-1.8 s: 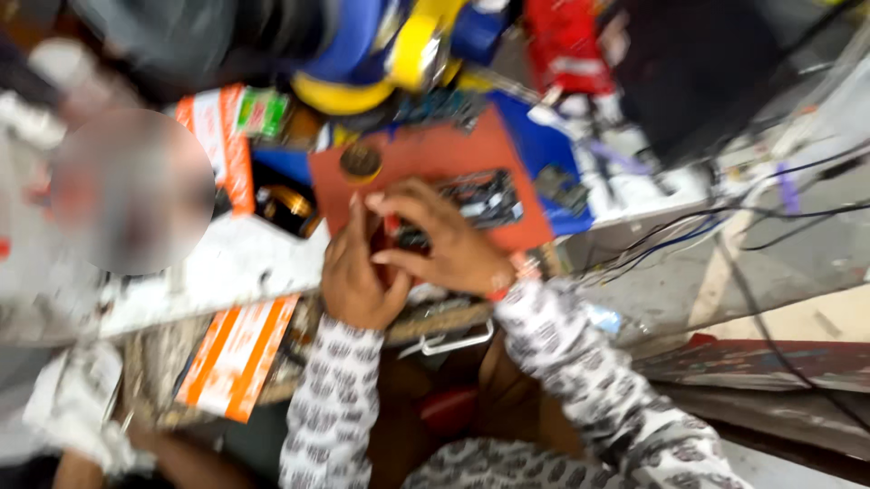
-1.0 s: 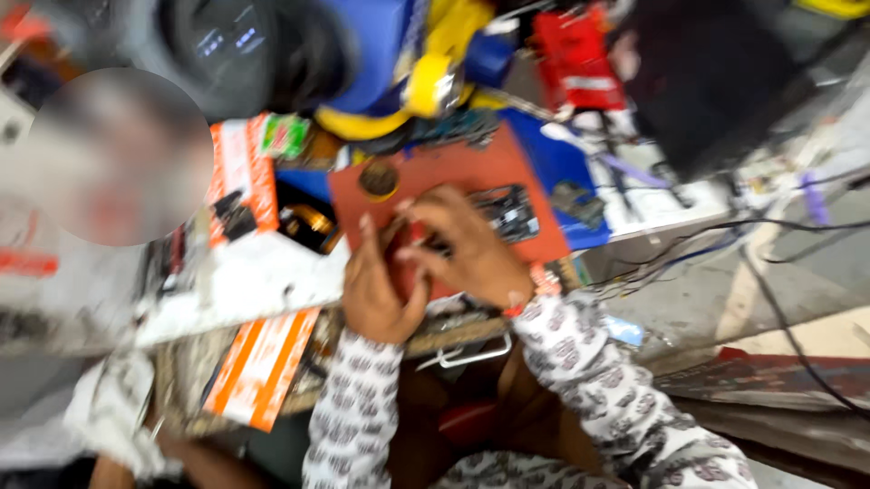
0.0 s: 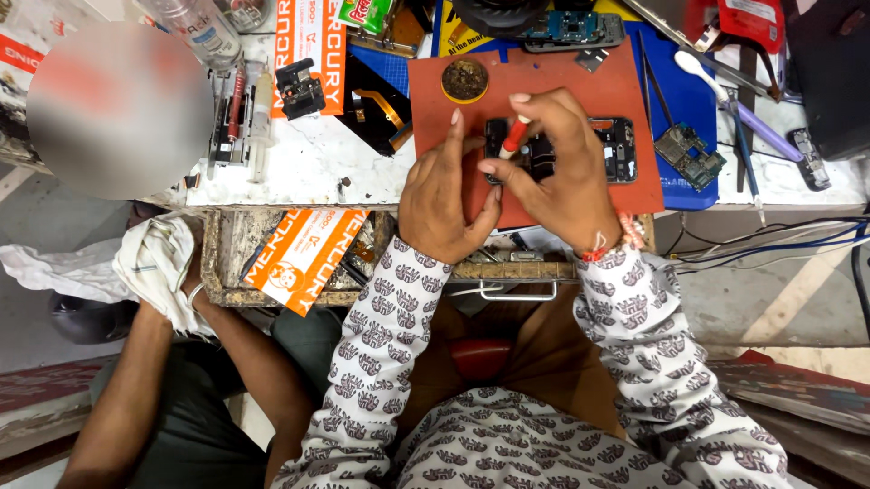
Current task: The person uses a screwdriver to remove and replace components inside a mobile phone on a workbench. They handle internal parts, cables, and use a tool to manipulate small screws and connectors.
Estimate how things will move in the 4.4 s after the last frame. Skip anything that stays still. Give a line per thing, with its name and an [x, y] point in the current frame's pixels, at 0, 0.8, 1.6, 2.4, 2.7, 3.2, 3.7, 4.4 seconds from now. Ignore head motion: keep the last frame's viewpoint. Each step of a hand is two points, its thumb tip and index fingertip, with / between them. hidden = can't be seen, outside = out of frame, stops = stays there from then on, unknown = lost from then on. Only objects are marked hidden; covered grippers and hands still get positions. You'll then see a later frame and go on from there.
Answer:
red and white precision screwdriver: [514, 137] [516, 138] [512, 138] [645, 94] [714, 101] [626, 131] [582, 140] [564, 155]
left hand: [495, 190]/[453, 115] [495, 192]/[450, 118] [495, 191]/[448, 117] [500, 192]/[477, 130] [499, 193]/[482, 130] [498, 194]/[504, 160] stops
right hand: [490, 168]/[510, 100] [490, 171]/[512, 100] [491, 166]/[511, 94] [608, 122]/[724, 68] [677, 131]/[811, 92] [594, 152]/[685, 100] [550, 161]/[618, 107] [545, 175]/[581, 125]

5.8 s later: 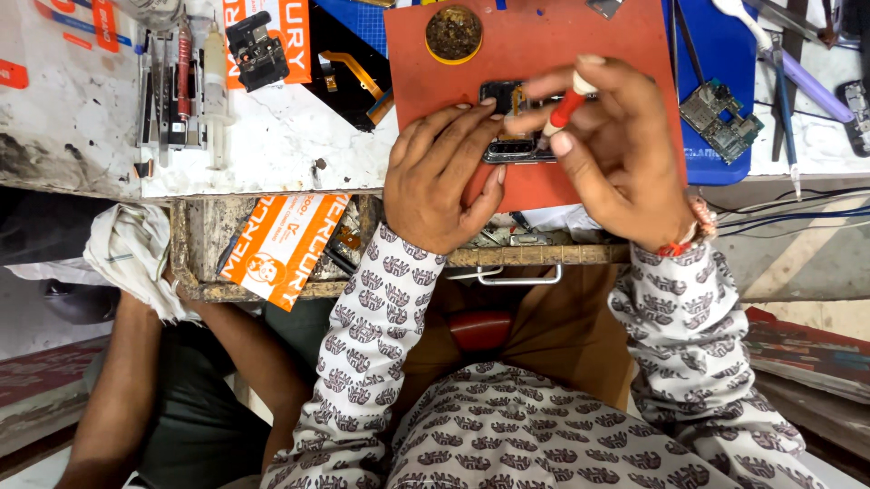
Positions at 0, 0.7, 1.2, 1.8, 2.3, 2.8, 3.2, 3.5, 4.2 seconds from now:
red and white precision screwdriver: [563, 111] [621, 72] [630, 97] [647, 109] [608, 94] [590, 92] [557, 104] [559, 120] [574, 100]
opened black smartphone: [546, 121] [560, 120] [558, 115] [558, 115] [558, 115] [561, 114] [563, 118] [565, 119] [570, 115]
left hand: [497, 170]/[495, 116] [501, 169]/[497, 123] [527, 178]/[526, 163] [532, 203]/[536, 194] [562, 240]/[503, 251] [518, 165]/[476, 84] [516, 166]/[472, 84] [520, 167]/[466, 76] [521, 164]/[479, 77]
right hand: [538, 158]/[579, 74] [584, 92]/[700, 7] [589, 121]/[720, 51] [613, 140]/[744, 60] [575, 114]/[685, 40] [550, 120]/[639, 47] [543, 140]/[564, 71] [546, 141]/[568, 94] [541, 130]/[578, 52]

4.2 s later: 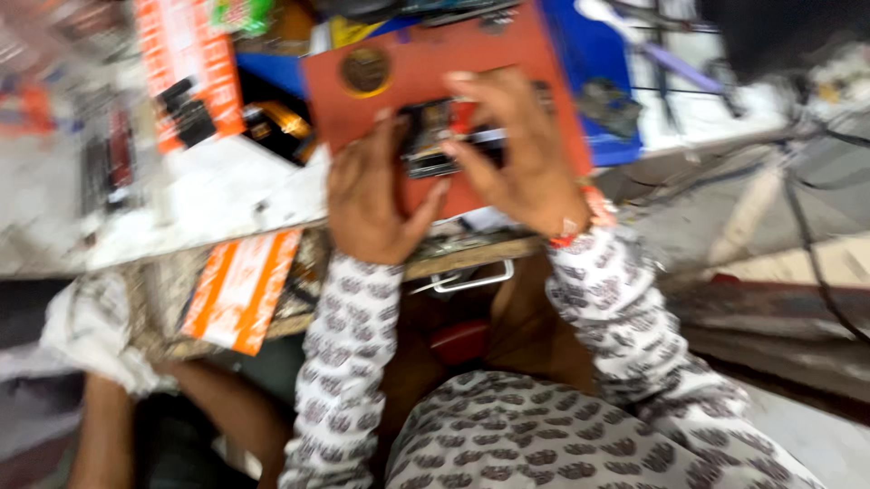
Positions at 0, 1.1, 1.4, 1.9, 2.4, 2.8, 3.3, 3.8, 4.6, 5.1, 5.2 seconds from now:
red and white precision screwdriver: [461, 120] [439, 117] [435, 115] [433, 115] [440, 112] [464, 108] [459, 115] [458, 121] [485, 104] [433, 90] [429, 89]
opened black smartphone: [473, 132] [480, 123] [480, 123] [480, 123] [480, 123] [480, 123] [461, 130] stops
blue cylindrical speaker: hidden hidden hidden [699, 43] [684, 4] [688, 25] stops
left hand: [442, 181]/[382, 113] [479, 127]/[423, 123] [475, 127]/[421, 124] [470, 125]/[426, 122] [478, 125]/[431, 118] [464, 146]/[437, 98] [450, 174]/[363, 114] [449, 173]/[351, 112] stops
right hand: [445, 149]/[449, 81] [821, 294]/outside [758, 248]/[836, 207] [678, 75]/[745, 11] [632, 23]/outside [437, 120]/[436, 70] [446, 144]/[434, 65] [442, 158]/[441, 80] [471, 129]/[516, 34] [424, 109]/[468, 41] [419, 111]/[455, 46]

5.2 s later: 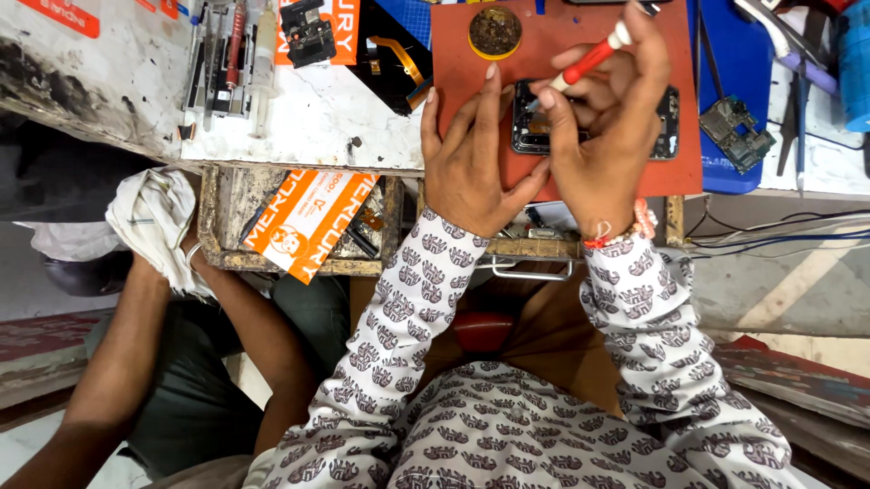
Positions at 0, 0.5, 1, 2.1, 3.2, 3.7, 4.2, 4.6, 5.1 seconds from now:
red and white precision screwdriver: [579, 67] [587, 72] [539, 88] [548, 77] [556, 69] [551, 89] [549, 79] [554, 78] [546, 84]
left hand: [547, 162]/[487, 71] [503, 167]/[445, 76] [485, 164]/[431, 70] [489, 163]/[470, 70] [488, 164]/[472, 74] stops
right hand: [552, 88]/[635, 25] [552, 89]/[640, 27] [525, 110]/[564, 43] [530, 103]/[575, 38] [532, 98]/[580, 38] [518, 102]/[571, 40] [520, 108]/[576, 43] [529, 97]/[588, 33] [515, 108]/[571, 43]

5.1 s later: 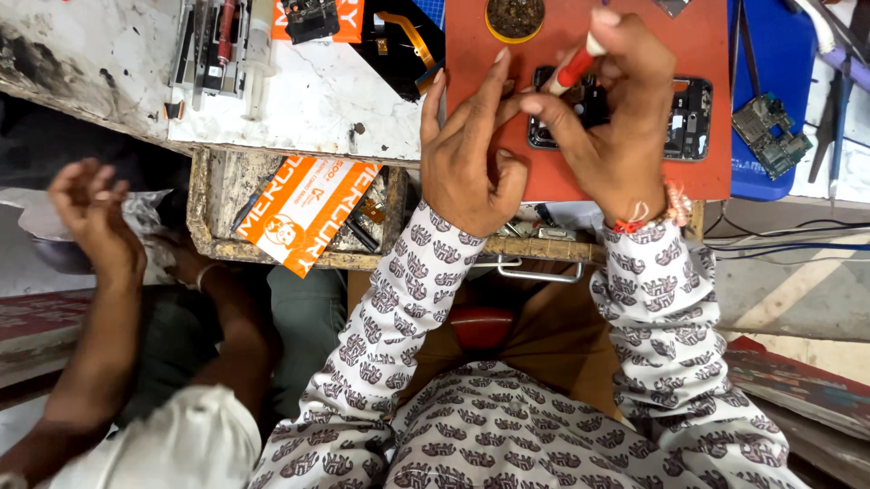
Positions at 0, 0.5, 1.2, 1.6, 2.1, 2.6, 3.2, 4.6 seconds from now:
red and white precision screwdriver: [572, 71] [589, 72] [681, 49] [613, 51] [619, 48] [622, 43] [624, 40] outside
left hand: [502, 155]/[497, 55] [503, 155]/[493, 53] [570, 158]/[498, 46] [564, 160]/[500, 47] [566, 158]/[499, 44] [565, 157]/[500, 43] [565, 154]/[502, 42] [565, 151]/[507, 37]
right hand: [535, 96]/[606, 25] [562, 87]/[627, 30] [642, 51]/[780, 26] [582, 54]/[676, 8] [585, 46]/[683, 14] [593, 49]/[696, 10] [597, 40]/[694, 5] [863, 90]/outside

